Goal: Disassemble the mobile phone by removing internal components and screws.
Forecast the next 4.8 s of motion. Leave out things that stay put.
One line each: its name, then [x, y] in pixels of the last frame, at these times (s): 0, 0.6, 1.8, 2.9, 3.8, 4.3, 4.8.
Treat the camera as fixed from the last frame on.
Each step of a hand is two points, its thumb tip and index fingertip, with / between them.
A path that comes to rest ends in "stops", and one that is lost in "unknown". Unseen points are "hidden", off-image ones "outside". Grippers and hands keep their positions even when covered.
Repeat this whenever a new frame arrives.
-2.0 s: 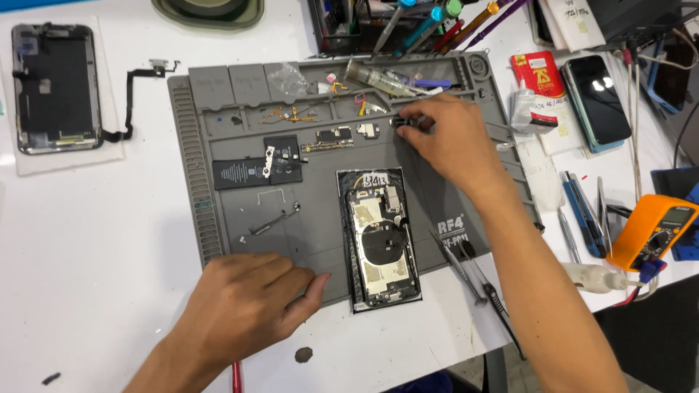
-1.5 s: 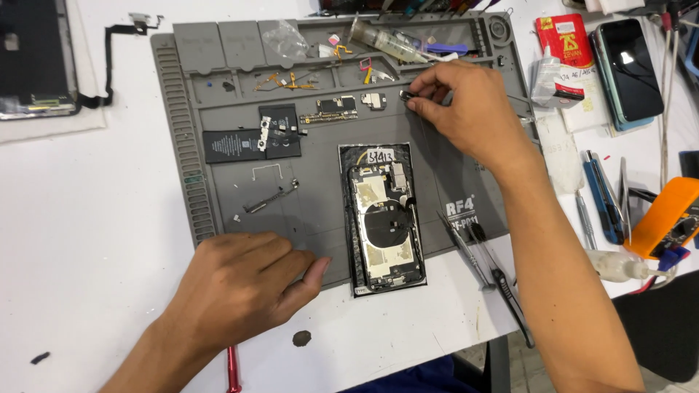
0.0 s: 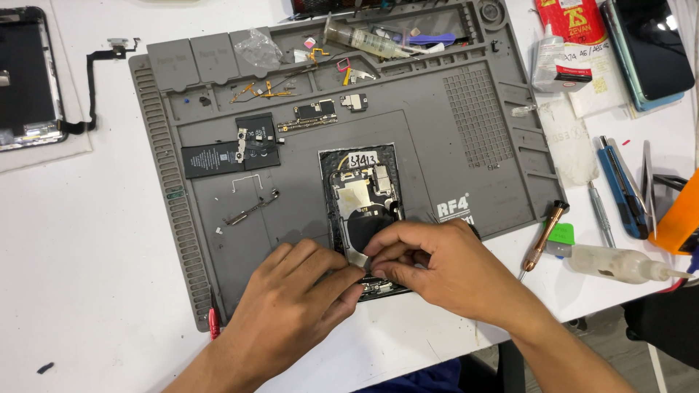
left hand: [360, 280]/[357, 274] [334, 288]/[357, 273] [364, 281]/[358, 273] stops
right hand: [378, 270]/[366, 257] [373, 272]/[371, 263] [388, 272]/[388, 260] [388, 273]/[389, 261] [391, 273]/[392, 267] [392, 271]/[395, 271] [394, 272]/[397, 272]

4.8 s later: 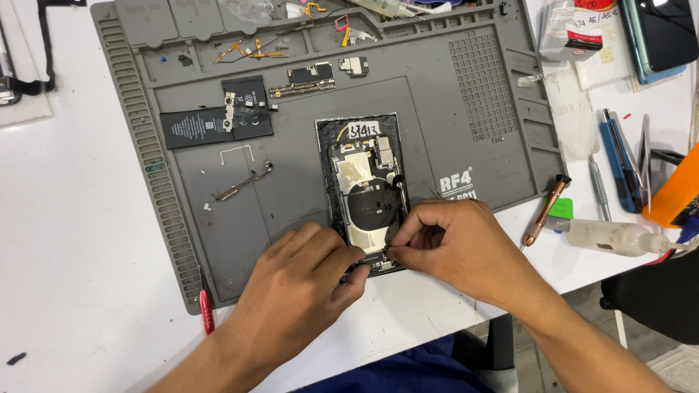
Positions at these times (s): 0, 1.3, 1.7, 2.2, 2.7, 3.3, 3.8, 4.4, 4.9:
small black phone component: [374, 258] [375, 255] [374, 257] [374, 256] [374, 255] [374, 255] [365, 237] hidden hidden
open phone chassis on black backing: [366, 198] [366, 198] [366, 198] [366, 198] [366, 198] [366, 195] [363, 178] stops
left hand: [363, 259]/[354, 259] [362, 258]/[353, 257] [361, 261]/[354, 255] [360, 258]/[353, 259] [359, 255]/[352, 260] [370, 278]/[358, 254] [360, 252]/[351, 235] [363, 248]/[357, 233] [364, 252]/[360, 232]
right hand: [393, 254]/[396, 255] [392, 254]/[398, 254] [391, 252]/[399, 255] [389, 252]/[397, 255] [393, 253]/[399, 256] [395, 251]/[399, 253] [411, 247]/[409, 231] [402, 242]/[398, 232] [397, 247]/[392, 238]

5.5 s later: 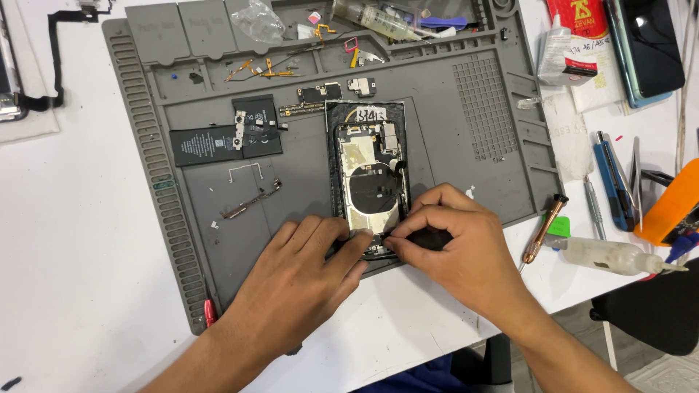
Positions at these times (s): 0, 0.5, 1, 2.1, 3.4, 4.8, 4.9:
left hand: [361, 259]/[363, 234] [361, 262]/[363, 235] [359, 260]/[354, 235] [358, 258]/[352, 231] [323, 257]/[358, 250] [337, 258]/[358, 255] [331, 257]/[359, 254]
right hand: [390, 242]/[394, 237] [389, 241]/[392, 238] [389, 236]/[393, 233] [365, 264]/[368, 239] [380, 259]/[381, 249] [383, 262]/[382, 250] [386, 261]/[384, 250]

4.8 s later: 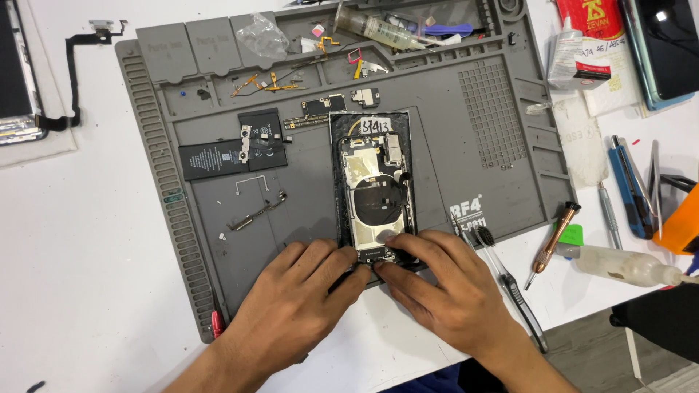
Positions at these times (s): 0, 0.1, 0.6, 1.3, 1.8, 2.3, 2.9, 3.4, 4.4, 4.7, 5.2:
open phone chassis on black backing: [375, 194] [378, 191] [384, 196] [387, 178] stops
copper precision screwdriver: [555, 239] [555, 239] [555, 239] [564, 229] [622, 197] [587, 155] [574, 157] stops
left hand: [338, 270]/[359, 267] [332, 269]/[360, 266] [324, 276]/[365, 266] [357, 281]/[366, 276] [357, 284]/[362, 284] [356, 287]/[362, 284] [357, 287]/[362, 284] [358, 287]/[362, 285] [447, 233]/[432, 240] [458, 179]/[462, 158] [459, 177]/[450, 176]
right hand: [384, 274]/[384, 262] [388, 274]/[386, 263] [521, 267]/[521, 261] [540, 251]/[561, 227] [594, 209]/outside [566, 167]/[639, 143] [554, 168]/[622, 143] [558, 166]/[626, 143] [562, 158]/[628, 137] [559, 162]/[627, 143] [558, 162]/[625, 142]

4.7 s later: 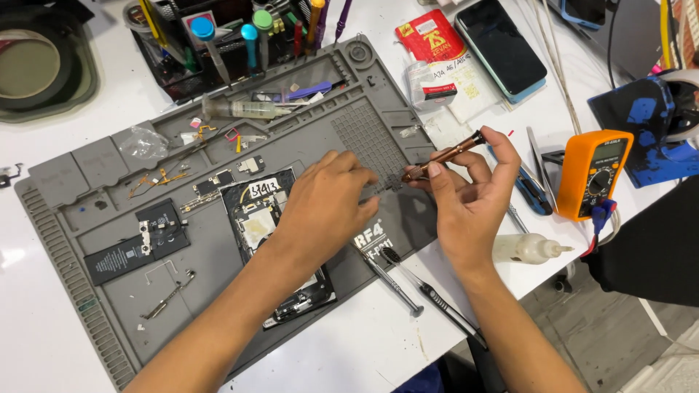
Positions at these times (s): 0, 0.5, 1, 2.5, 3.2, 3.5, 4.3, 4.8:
copper precision screwdriver: [443, 156] [441, 159] [443, 158] [444, 159] [445, 159] [443, 159] [419, 182] [372, 213]
left hand: [371, 201]/[372, 182] [375, 199]/[369, 200] [374, 196]/[374, 190] [372, 189]/[362, 203] [370, 189]/[359, 208] [375, 182]/[362, 197] [332, 258]/[330, 238] [313, 283]/[308, 280]
right hand: [434, 168]/[479, 137] [432, 168]/[476, 138] [433, 167]/[477, 137] [435, 168]/[479, 138] [435, 169]/[479, 138] [435, 169]/[477, 138] [414, 203]/[454, 140] [371, 233]/[411, 163]

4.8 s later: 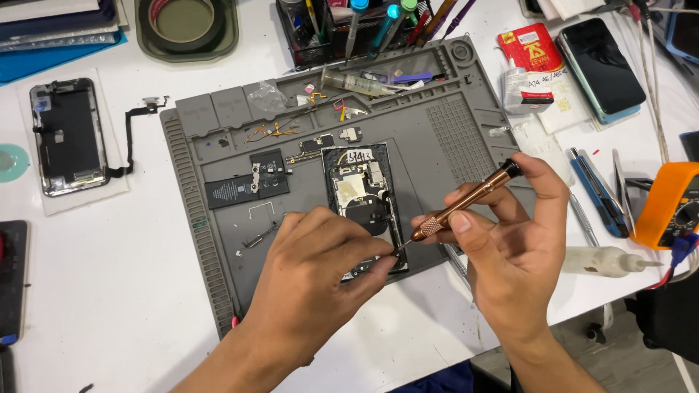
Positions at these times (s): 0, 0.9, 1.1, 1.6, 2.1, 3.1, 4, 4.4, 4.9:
copper precision screwdriver: [464, 201] [488, 282] [487, 282] [483, 292] [477, 267] [463, 270] [401, 260] [398, 261] [381, 275]
left hand: [392, 256]/[390, 251] [373, 285]/[384, 277] [376, 287]/[385, 278] [382, 286]/[387, 277] [385, 277]/[378, 260] [378, 270]/[376, 265] [358, 285]/[355, 278] [342, 282]/[356, 277] [341, 274]/[348, 291]
right hand: [462, 219]/[512, 161] [470, 294]/[572, 278] [467, 293]/[569, 280] [464, 304]/[566, 292] [456, 286]/[555, 267] [439, 286]/[529, 277] [397, 272]/[425, 250] [394, 271]/[423, 252] [374, 283]/[392, 273]

